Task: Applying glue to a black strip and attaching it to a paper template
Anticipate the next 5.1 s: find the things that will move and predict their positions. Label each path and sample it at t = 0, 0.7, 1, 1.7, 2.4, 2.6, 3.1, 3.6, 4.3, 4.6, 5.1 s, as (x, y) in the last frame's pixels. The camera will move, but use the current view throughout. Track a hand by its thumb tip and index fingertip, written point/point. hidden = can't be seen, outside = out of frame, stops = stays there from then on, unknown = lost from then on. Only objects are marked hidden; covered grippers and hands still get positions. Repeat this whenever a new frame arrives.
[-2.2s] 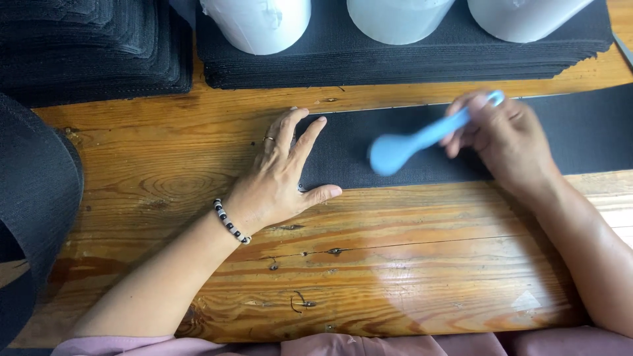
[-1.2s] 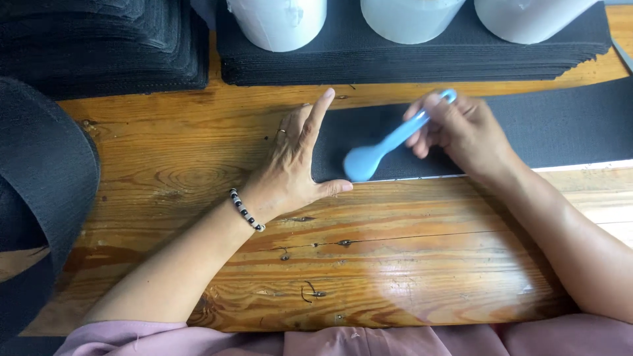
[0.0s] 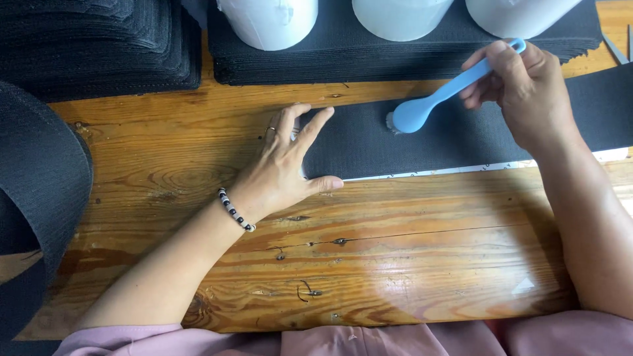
light blue brush: (447, 91) (568, 116) outside (629, 137) stops
black fabric strip: (465, 133) (436, 124) (431, 121) (397, 118) (404, 122) (407, 124) (415, 118) (413, 123) (415, 90) (414, 106) (405, 101)
left hand: (342, 184)/(330, 111) (302, 180)/(299, 115) (271, 169)/(273, 104) (245, 167)/(245, 109) (227, 171)/(241, 105) (241, 159)/(248, 126) (225, 118)/(224, 119) (237, 159)/(238, 89) (209, 99)/(200, 101) (218, 107)/(207, 86) (215, 104)/(220, 89)
right hand: (488, 46)/(462, 72) (572, 55)/(561, 79) outside (548, 122)/(553, 105) (572, 115)/(555, 97) (581, 100)/(568, 91) (626, 77)/(614, 62) outside/(622, 34) (613, 87)/(598, 81) (602, 93)/(604, 79) (575, 89)/(578, 70)

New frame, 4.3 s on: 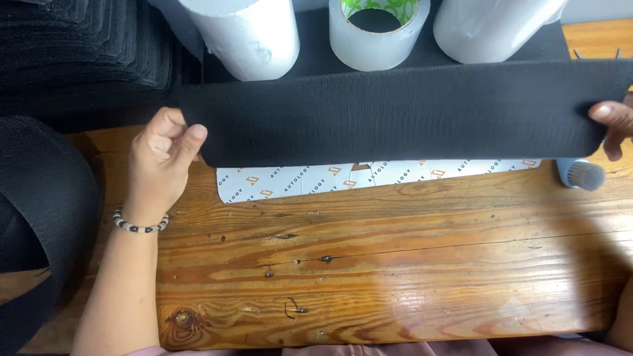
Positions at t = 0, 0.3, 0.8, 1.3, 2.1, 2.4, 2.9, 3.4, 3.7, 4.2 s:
black fabric strip: (396, 114) (395, 129) (385, 125) (382, 117) (385, 136) (385, 133) (380, 134) (373, 144) (369, 148) (380, 146)
left hand: (203, 128)/(195, 130) (211, 134)/(202, 117) (209, 132)/(213, 119) (220, 157)/(209, 99) (239, 150)/(226, 136) (249, 158)/(244, 125) (263, 158)/(248, 138) (266, 167)/(258, 141) (257, 161)/(268, 133) (277, 160)/(288, 145)
right hand: (595, 105)/(582, 99) (584, 111)/(585, 98) (553, 108)/(554, 91) (574, 102)/(548, 90) (532, 123)/(529, 109) (518, 138)/(513, 101) (507, 128)/(507, 113) (488, 136)/(494, 116) (472, 140)/(482, 133) (468, 146)/(472, 129)

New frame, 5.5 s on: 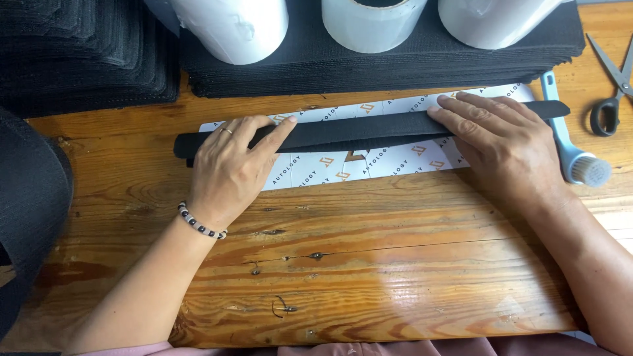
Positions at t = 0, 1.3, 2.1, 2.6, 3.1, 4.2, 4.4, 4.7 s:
left hand: (272, 143)/(291, 118) (285, 164)/(284, 142) (318, 198)/(311, 130) (328, 194)/(330, 135) (329, 203)/(330, 139) (324, 203)/(328, 140) (324, 203)/(316, 131) (295, 184)/(275, 115)
right hand: (454, 123)/(432, 109) (444, 136)/(445, 93) (436, 146)/(418, 109) (404, 188)/(389, 130) (432, 183)/(456, 103) (419, 193)/(433, 106) stops

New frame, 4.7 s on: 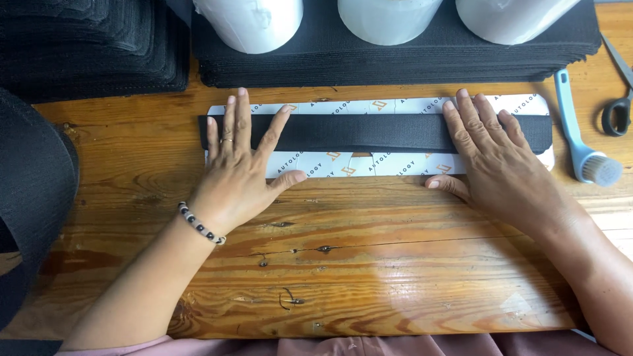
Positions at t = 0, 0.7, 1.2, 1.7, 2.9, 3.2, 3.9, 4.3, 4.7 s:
black fabric strip: (374, 133) (375, 128) (377, 129) (378, 131) (373, 130) (374, 129) (376, 130) (373, 129) (367, 121)
white printed paper template: (378, 163) (378, 163) (378, 163) (378, 163) (378, 163) (378, 163) (378, 163) (378, 163) (371, 152)
left hand: (306, 177)/(288, 107) (334, 193)/(324, 115) (335, 194)/(339, 130) (334, 189)/(338, 130) (300, 175)/(270, 103) (323, 184)/(308, 109) (328, 184)/(334, 129) (328, 182)/(332, 127) (325, 181)/(322, 120)
right hand: (428, 186)/(447, 106) (411, 190)/(413, 114) (403, 193)/(399, 124) (446, 188)/(507, 107) (437, 181)/(455, 101) (436, 175)/(452, 97) (418, 195)/(413, 121) (476, 177)/(495, 96) (476, 172)/(509, 86)

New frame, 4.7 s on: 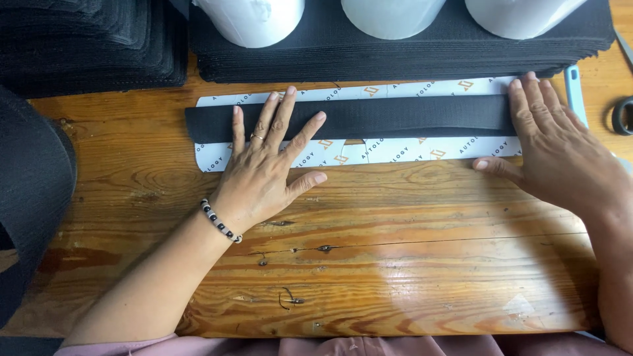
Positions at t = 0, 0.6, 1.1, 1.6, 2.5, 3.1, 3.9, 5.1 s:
left hand: (325, 179)/(322, 116) (315, 167)/(316, 110) (289, 135)/(275, 76) (246, 98)/(246, 77) (219, 177)/(220, 139) (220, 144)/(224, 136) (218, 153)/(218, 131) (192, 116)/(196, 114)
right hand: (480, 170)/(516, 82) (472, 151)/(496, 82) (477, 146)/(503, 64) (510, 121)/(538, 53) (496, 161)/(493, 117) (506, 124)/(500, 126) (508, 126)/(506, 124) (544, 99)/(543, 110)

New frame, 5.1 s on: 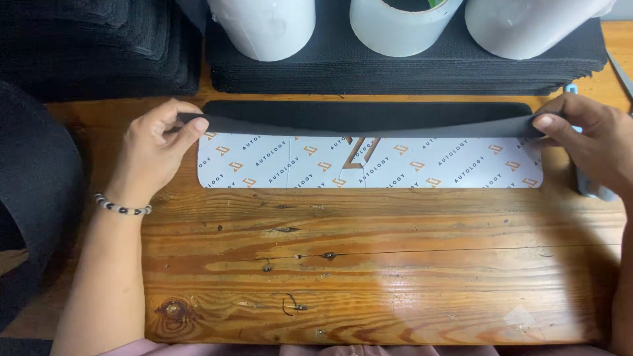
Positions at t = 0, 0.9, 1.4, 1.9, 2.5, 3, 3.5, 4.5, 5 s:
white plastic film roll: (524, 25) (524, 25) (524, 25) (524, 25) (524, 25) (524, 25) outside (576, 219) (591, 222)
left hand: (205, 122)/(208, 121) (209, 118)/(207, 124) (205, 138)/(212, 135) (204, 125)/(206, 132) (186, 126)/(195, 118) (187, 123)/(194, 118) (188, 122)/(193, 118) (193, 88)/(194, 70) (393, 44)/outside
right hand: (541, 115)/(541, 125) (532, 114)/(537, 129) (528, 140)/(524, 143) (526, 123)/(528, 130) (557, 103)/(566, 106) (596, 6)/outside outside (627, 293)/(630, 226) outside/(593, 169)

